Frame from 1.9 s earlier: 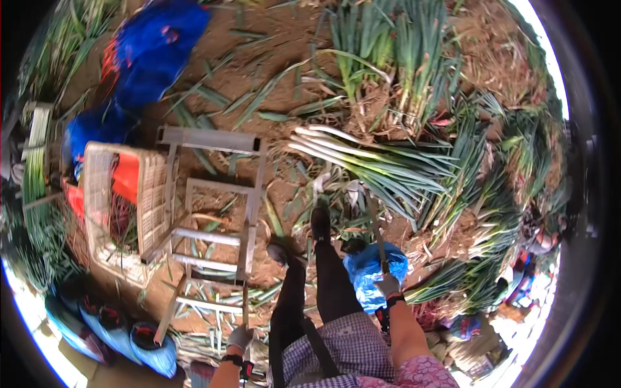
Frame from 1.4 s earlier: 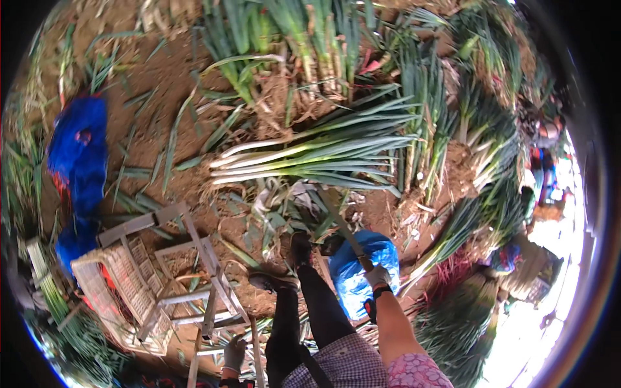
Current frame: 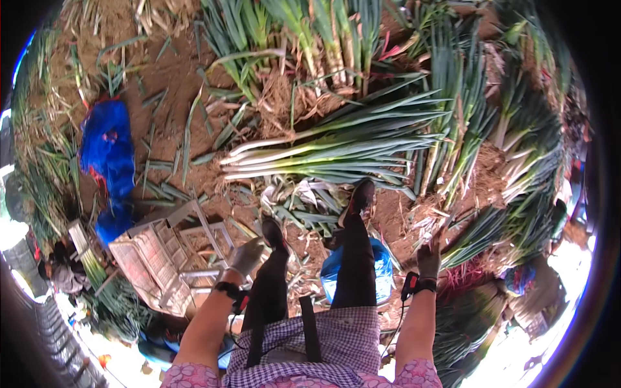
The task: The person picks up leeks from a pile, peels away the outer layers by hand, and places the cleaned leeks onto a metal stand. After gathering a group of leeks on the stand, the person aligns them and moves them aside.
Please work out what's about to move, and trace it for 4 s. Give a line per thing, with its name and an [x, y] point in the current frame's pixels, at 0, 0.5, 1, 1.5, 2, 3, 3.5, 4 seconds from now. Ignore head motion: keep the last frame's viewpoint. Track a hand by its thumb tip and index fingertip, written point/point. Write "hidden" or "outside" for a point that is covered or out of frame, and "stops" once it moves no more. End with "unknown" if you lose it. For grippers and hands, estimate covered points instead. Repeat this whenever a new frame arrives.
bunch of peeled leeks: [315, 152] [315, 152] [315, 152] [315, 152] [315, 152] [315, 152] [301, 153] [313, 146]
blue plastic-covered stool: [354, 274] [354, 274] [348, 275] [323, 278] [327, 265] [326, 257] stops
long knife: [439, 231] [421, 213] [421, 213] [421, 213] [421, 213] hidden hidden hidden
left hand: [263, 245]/[262, 240] [348, 283]/[343, 269] [334, 297]/[331, 289] [298, 302]/[290, 293] [304, 285]/[304, 280] [301, 284]/[302, 279] [266, 222]/[271, 218] [291, 176]/[289, 171]
right hand: [438, 241]/[432, 239] [397, 281]/[397, 272] [383, 287]/[382, 278] [368, 295]/[366, 285] [387, 268]/[385, 259] [331, 185]/[324, 160] [304, 187]/[305, 172] [284, 159]/[276, 140]

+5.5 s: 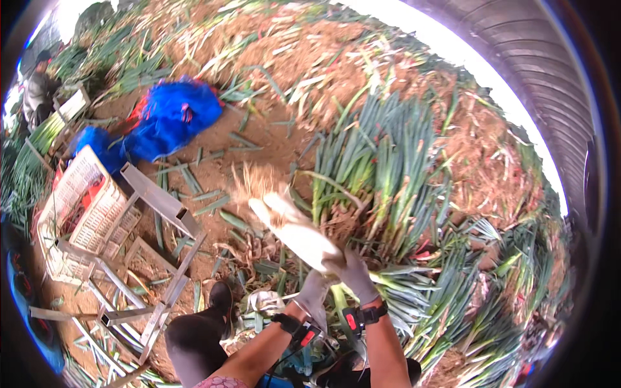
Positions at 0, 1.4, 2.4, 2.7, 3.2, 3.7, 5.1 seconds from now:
bunch of peeled leeks: [338, 267] [401, 261] [173, 252] [202, 296] [219, 303] [231, 316] [236, 347]
left hand: [339, 275]/[341, 266] [404, 367]/[405, 318] outside [190, 356]/[179, 320] [191, 341]/[217, 316] [212, 345]/[227, 336] [246, 368]/[248, 361]
right hand: [325, 262]/[332, 251] [469, 330]/[456, 302] [401, 140]/[283, 71] [233, 286]/[200, 270] [264, 312]/[250, 295] [340, 276]/[343, 269] [362, 329]/[360, 322]

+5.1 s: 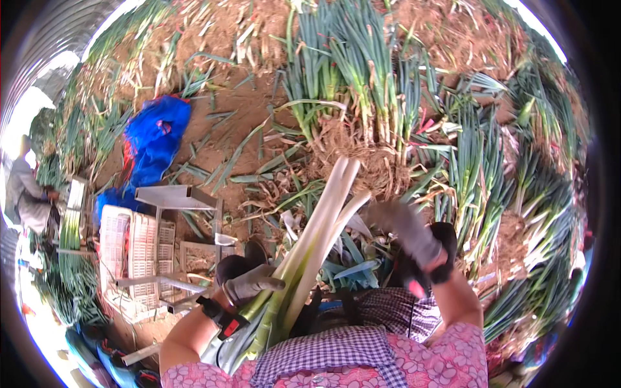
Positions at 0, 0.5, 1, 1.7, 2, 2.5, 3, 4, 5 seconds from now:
bunch of peeled leeks: [288, 281] [193, 295] [80, 299] [179, 272] [173, 277] [182, 286] [192, 291] [180, 285] [189, 292]
strip of leek skin: hidden hidden hidden [184, 263] [222, 241] [235, 247] [268, 264] [256, 266] [256, 266]
left hand: [285, 288]/[292, 285] [203, 304]/[204, 280] [85, 295]/[80, 289] [181, 267]/[178, 257] [172, 277]/[160, 265] [192, 300]/[179, 288] [186, 275]/[179, 268] [185, 288]/[178, 278] [216, 306]/[205, 299]
right hand: [378, 211]/[375, 205] [208, 284]/[194, 272] [84, 287]/[78, 277] [190, 257]/[188, 256] [238, 238]/[237, 224] [266, 255]/[274, 256] [270, 258]/[273, 249] [216, 226]/[217, 223] [244, 249]/[238, 241]

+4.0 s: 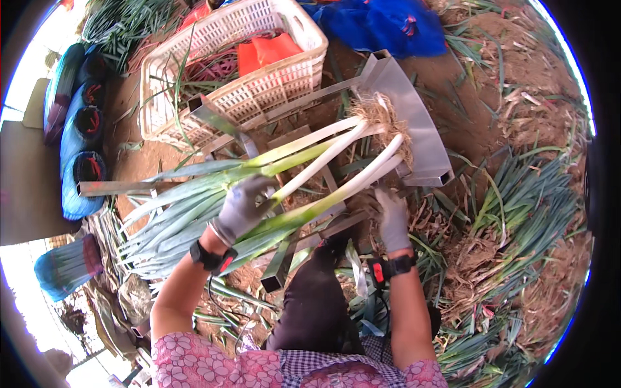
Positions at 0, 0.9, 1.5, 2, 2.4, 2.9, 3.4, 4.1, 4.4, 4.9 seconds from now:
bunch of peeled leeks: [272, 192] [260, 189] [254, 201] [259, 191] [269, 192] [256, 195] [273, 193] [256, 195] [266, 192] [267, 201]
left hand: [273, 202]/[279, 182] [271, 243]/[269, 224] [261, 247]/[269, 232] [262, 224]/[257, 196] [268, 236]/[274, 222] [259, 215]/[257, 195] [263, 209]/[274, 194] [256, 179]/[248, 158] [256, 186]/[251, 166] [268, 202]/[274, 194]
right hand: [381, 192]/[379, 186] [370, 243]/[372, 227] [348, 210]/[340, 195] [353, 213]/[346, 198] [362, 204]/[360, 193] [356, 191]/[357, 184] [355, 192]/[356, 184] [354, 184]/[355, 172] [353, 183]/[356, 172] [361, 166]/[365, 155]

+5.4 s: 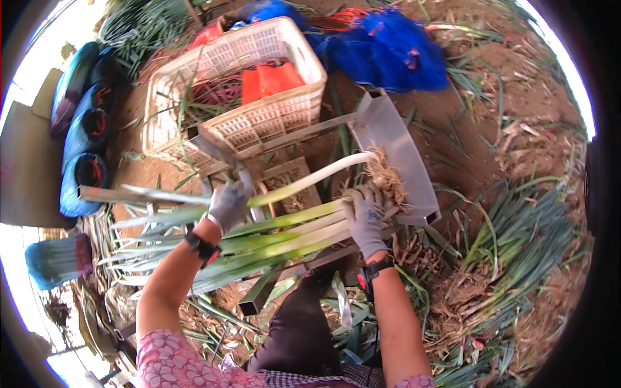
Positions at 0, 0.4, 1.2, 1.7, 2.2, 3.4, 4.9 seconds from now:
bunch of peeled leeks: [254, 231] [267, 235] [251, 237] [245, 243] [246, 244] [275, 228] [275, 228]
left hand: [244, 203]/[247, 190] [261, 222]/[268, 211] [254, 220]/[245, 218] [257, 218]/[250, 219] [160, 234]/[157, 237] [243, 191]/[241, 189] [301, 381]/[298, 376]
right hand: [345, 203]/[348, 194] [342, 194]/[349, 180] [348, 194]/[354, 179] [337, 203]/[344, 181] [340, 200]/[345, 181] [364, 362]/[370, 351] outside

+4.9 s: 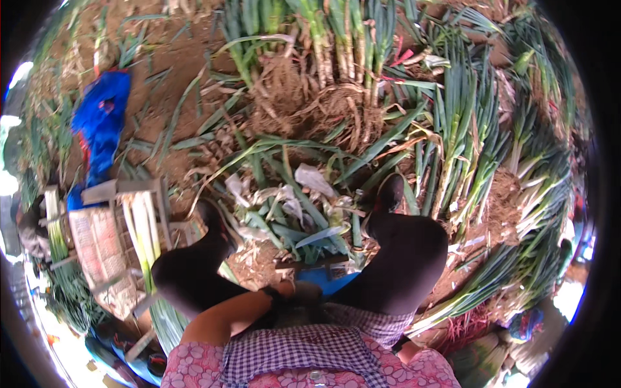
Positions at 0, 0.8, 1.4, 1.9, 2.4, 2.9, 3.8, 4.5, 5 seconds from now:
metal stand: [141, 262] [141, 262] [141, 262] [141, 262] [141, 262] [153, 275] [152, 263] [146, 212] [146, 227]
blue plastic-covered stool: [320, 281] [296, 256] [298, 250] [312, 244] [301, 219] hidden hidden hidden hidden
left hand: [316, 304]/[314, 302] [298, 275]/[294, 273] [295, 262]/[295, 261] [309, 257]/[306, 257] [286, 205]/[292, 191] [174, 305]/[171, 297] [119, 281]/[118, 284] [104, 222]/[103, 225] [108, 248]/[105, 253]
right hand: [413, 305]/[409, 302] [460, 273]/[457, 265] [457, 292]/[457, 283] [496, 241]/[495, 233] [492, 130]/[489, 122] [133, 121]/[132, 105] [166, 315]/[166, 309] [144, 254]/[145, 250] [152, 272]/[151, 267]

